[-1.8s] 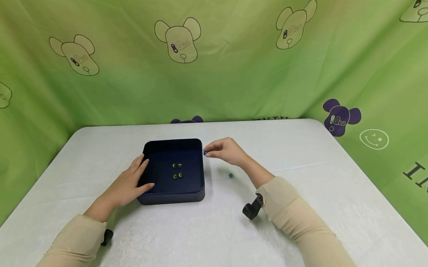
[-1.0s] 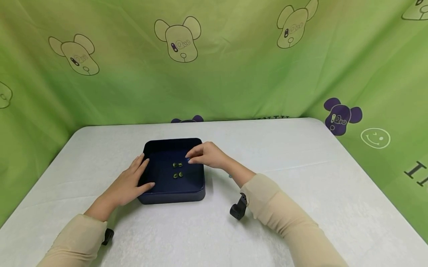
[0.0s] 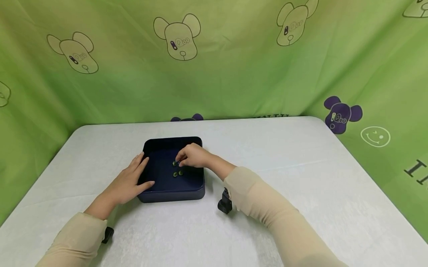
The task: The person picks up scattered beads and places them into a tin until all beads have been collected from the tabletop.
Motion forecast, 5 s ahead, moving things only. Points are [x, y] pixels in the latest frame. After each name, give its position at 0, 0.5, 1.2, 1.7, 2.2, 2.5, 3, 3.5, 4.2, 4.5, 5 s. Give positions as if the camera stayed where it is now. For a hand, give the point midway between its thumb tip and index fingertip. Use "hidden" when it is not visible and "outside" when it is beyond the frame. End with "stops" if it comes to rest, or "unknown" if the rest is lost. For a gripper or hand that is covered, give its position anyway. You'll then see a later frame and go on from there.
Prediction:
right hand: [189, 164] [186, 168] [186, 170] [186, 170] [187, 167] [189, 166] [196, 165] [205, 164] [225, 166] [234, 169] [243, 175]

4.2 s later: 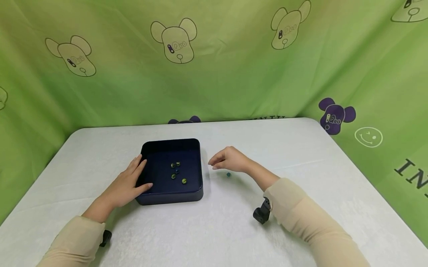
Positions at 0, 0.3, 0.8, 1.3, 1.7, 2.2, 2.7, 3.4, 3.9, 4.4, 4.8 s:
light blue glass bead: [229, 174] [229, 174] [228, 175] [228, 175] [227, 175] [227, 174] [219, 168] [201, 161] [191, 162] [184, 165] [180, 166]
right hand: [222, 167] [231, 169] [240, 175] [240, 175] [239, 176] [238, 175] [230, 169] [213, 162] [203, 162] [196, 165] [192, 167]

